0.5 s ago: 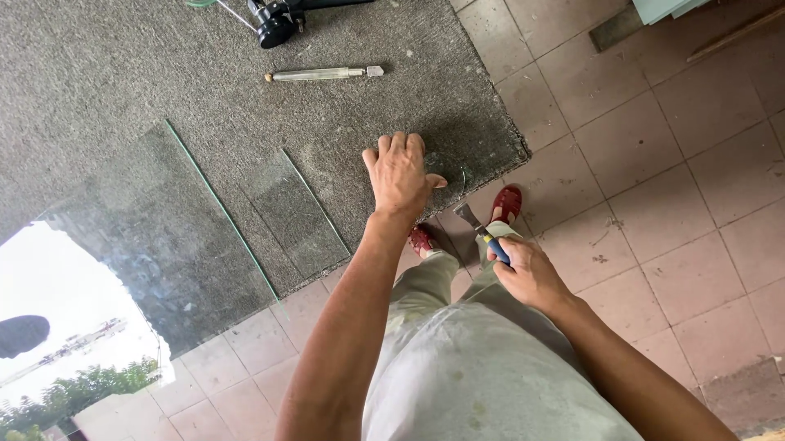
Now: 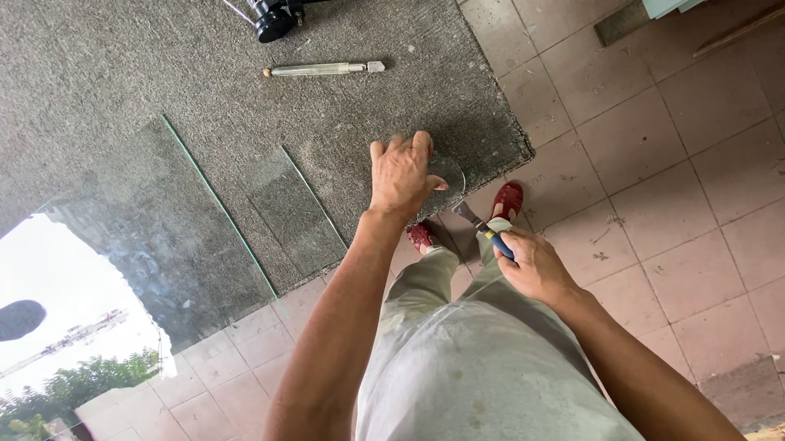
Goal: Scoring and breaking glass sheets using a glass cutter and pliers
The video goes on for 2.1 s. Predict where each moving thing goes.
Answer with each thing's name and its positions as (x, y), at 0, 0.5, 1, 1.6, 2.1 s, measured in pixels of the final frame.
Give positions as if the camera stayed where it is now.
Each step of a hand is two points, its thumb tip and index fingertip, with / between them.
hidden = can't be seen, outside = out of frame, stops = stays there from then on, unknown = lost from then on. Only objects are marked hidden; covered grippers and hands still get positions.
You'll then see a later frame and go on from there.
blue-handled pliers: (486, 232) (490, 234) (475, 241) (495, 243) (527, 225)
round clear glass piece: (440, 180) (443, 178) (445, 181) (445, 180) (430, 165)
left hand: (445, 187)/(426, 156) (449, 179)/(444, 144) (449, 179)/(426, 135) (454, 186)/(427, 146) (421, 153)/(414, 147)
right hand: (503, 256)/(502, 255) (506, 264)/(499, 262) (488, 269)/(485, 267) (500, 274)/(503, 251) (536, 259)/(533, 240)

